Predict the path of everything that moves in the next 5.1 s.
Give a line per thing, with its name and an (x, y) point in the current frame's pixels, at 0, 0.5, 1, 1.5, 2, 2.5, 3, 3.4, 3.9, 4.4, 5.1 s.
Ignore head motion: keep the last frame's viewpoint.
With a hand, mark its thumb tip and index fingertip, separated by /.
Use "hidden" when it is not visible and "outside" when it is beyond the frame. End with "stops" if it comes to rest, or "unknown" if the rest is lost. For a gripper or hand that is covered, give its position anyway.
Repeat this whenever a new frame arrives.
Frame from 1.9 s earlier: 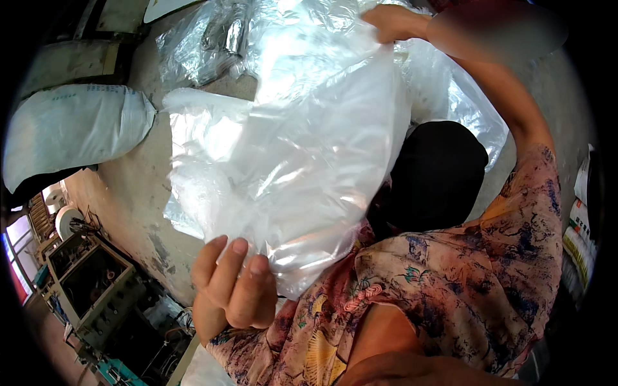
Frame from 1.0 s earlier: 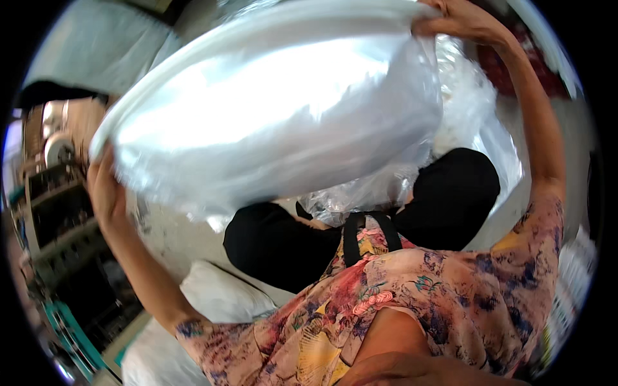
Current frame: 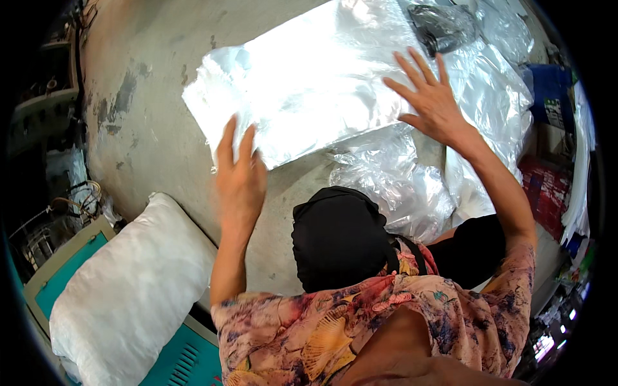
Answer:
bundle of clear plastic bags: (488, 111) (488, 111) (488, 111) (488, 111) (488, 111) (475, 132) (449, 79) (352, 91) (260, 84) (279, 96) (279, 96)
left hand: (248, 150)/(253, 123) (248, 105)/(237, 86) (239, 107)/(227, 90) (187, 87)/(185, 84) (304, 29)/(307, 14) (494, 126)/(503, 108) (541, 57)/(544, 46) (197, 9)/(192, 18) (183, 178)/(189, 166) (204, 118)/(196, 90) (224, 109)/(211, 94)
right hand: (399, 107)/(382, 79) (356, 73)/(349, 42) (347, 75)/(337, 45) (479, 184)/(482, 165) (464, 151)/(467, 134) (511, 129)/(511, 109) (484, 152)/(480, 141) (495, 116)/(495, 107) (410, 73)/(388, 65) (339, 85)/(320, 60) (306, 86)/(300, 60)

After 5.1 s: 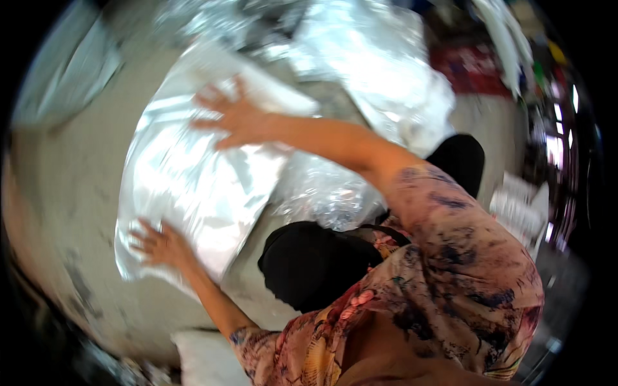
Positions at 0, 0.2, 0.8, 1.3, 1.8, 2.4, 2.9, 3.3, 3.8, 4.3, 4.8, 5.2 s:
bundle of clear plastic bags: (372, 63) (372, 63) (372, 63) (398, 95) (402, 96) (394, 81) (371, 83) (406, 101) (450, 82) (357, 82) (352, 83) (418, 72)
left hand: (162, 221)/(140, 218) (159, 214)/(137, 212) (123, 199)/(104, 188) (358, 123)/(359, 105) (340, 151)/(339, 135) (331, 156)/(330, 139) (315, 196)/(309, 178) (345, 166)/(344, 144) (414, 141)/(405, 118) (344, 172)/(337, 155) (344, 173)/(337, 156) (370, 142)/(373, 120)
right hand: (218, 147)/(195, 125) (244, 134)/(215, 117) (381, 114)/(372, 92) (387, 62)/(383, 54) (412, 112)/(431, 96) (404, 87)/(409, 71) (389, 72)/(401, 53) (420, 80)/(412, 73) (471, 28)/(471, 0) (388, 88)/(383, 72) (374, 107)/(375, 83) (455, 64)/(447, 48)

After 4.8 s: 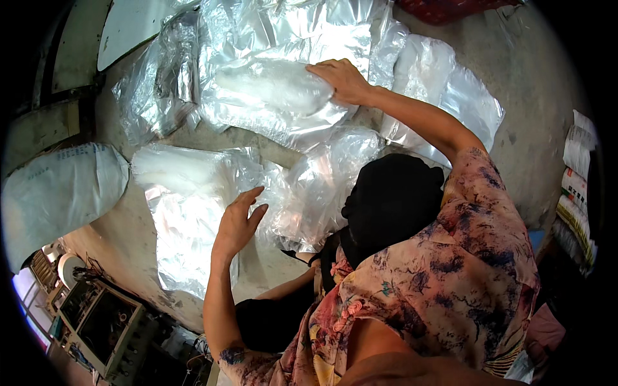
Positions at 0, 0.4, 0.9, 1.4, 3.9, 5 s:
bundle of clear plastic bags: (280, 82) (288, 50) (256, 122) (134, 105) (106, 213) (145, 240)
left hand: (265, 207)/(261, 190) (247, 189)/(241, 164) (162, 122)/(121, 81) unknown
right hand: (326, 89)/(308, 66) outside outside (344, 105)/(332, 99) (161, 155)/(89, 121) (145, 107)/(115, 155)

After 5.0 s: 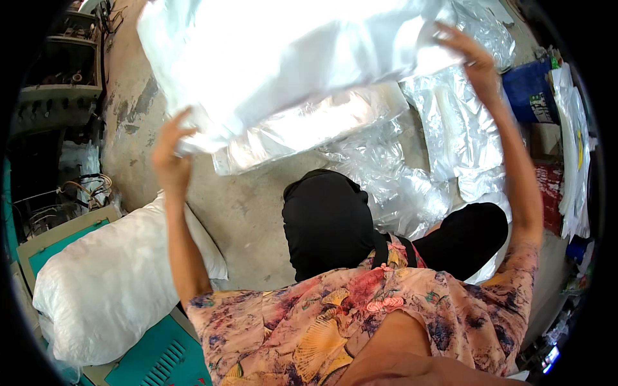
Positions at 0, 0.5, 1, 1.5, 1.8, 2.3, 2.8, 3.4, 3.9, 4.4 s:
bundle of clear plastic bags: (295, 53) (297, 99) stops
bundle of clear plastic bags: (459, 121) (459, 121) (459, 121) (459, 121) (459, 121) (459, 121) (454, 128) (511, 143) (488, 68) (380, 90)
left hand: (184, 135)/(194, 126) (237, 143)/(244, 121) (246, 104)/(232, 86) (246, 106)/(233, 90) (214, 98)/(206, 88) (227, 55)/(222, 51) (408, 57)/(409, 46) (541, 136)/(526, 109) unknown
right hand: (459, 58)/(438, 37) (362, 103)/(350, 80) (329, 90)/(325, 57) (325, 95)/(324, 62) (362, 99)/(348, 72) (465, 174)/(472, 152) (471, 144)/(472, 143) (538, 135)/(525, 131) (505, 128)/(503, 124) (503, 133)/(501, 113)

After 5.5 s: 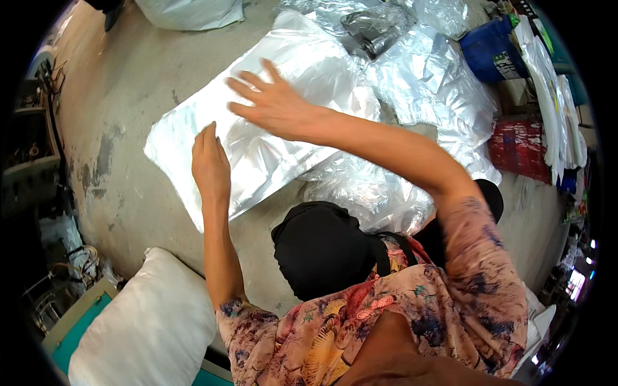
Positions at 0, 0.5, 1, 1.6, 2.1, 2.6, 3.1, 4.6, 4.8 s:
bundle of clear plastic bags: (266, 130) (266, 130) (267, 129) (266, 136) (259, 140) (260, 122) (379, 119) stops
bundle of clear plastic bags: (520, 208) (520, 208) (520, 208) (520, 208) (520, 208) (520, 208) (520, 208) (489, 221) (501, 214)
left hand: (212, 140)/(209, 123) (215, 135)/(195, 122) (196, 137)/(182, 126) (261, 199)/(257, 192) (192, 164)/(167, 161) (182, 179)/(172, 179) (149, 143)/(129, 143) (392, 139)/(397, 131) (389, 138)/(394, 131)
right hand: (269, 111)/(247, 97) (324, 110)/(313, 77) (325, 103)/(306, 79) (337, 144)/(340, 141) (359, 107)/(362, 95) (340, 112)/(343, 81) (475, 184)/(487, 169) (461, 200)/(467, 208) (466, 188)/(473, 182)

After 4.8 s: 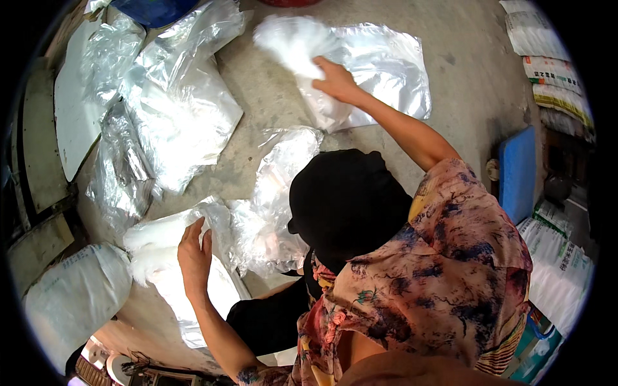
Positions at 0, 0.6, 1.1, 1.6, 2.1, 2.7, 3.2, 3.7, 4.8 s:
bundle of clear plastic bags: (352, 72) (300, 97) (293, 92) (295, 90) (266, 77) (136, 178) (107, 278) (140, 280) (189, 298)
left hand: (207, 232)/(202, 219) (212, 233)/(207, 221) (235, 159)/(213, 156) (242, 141)/(244, 142) (220, 98)/(226, 92) (87, 171)/(61, 129) unknown
right hand: (312, 85)/(310, 65) (279, 164)/(265, 125) (269, 144)/(260, 129) (299, 100)/(289, 102) (275, 94)/(256, 77) (151, 126)/(108, 117) (223, 106)/(215, 101) (79, 131)/(75, 127) (145, 272)/(132, 282)

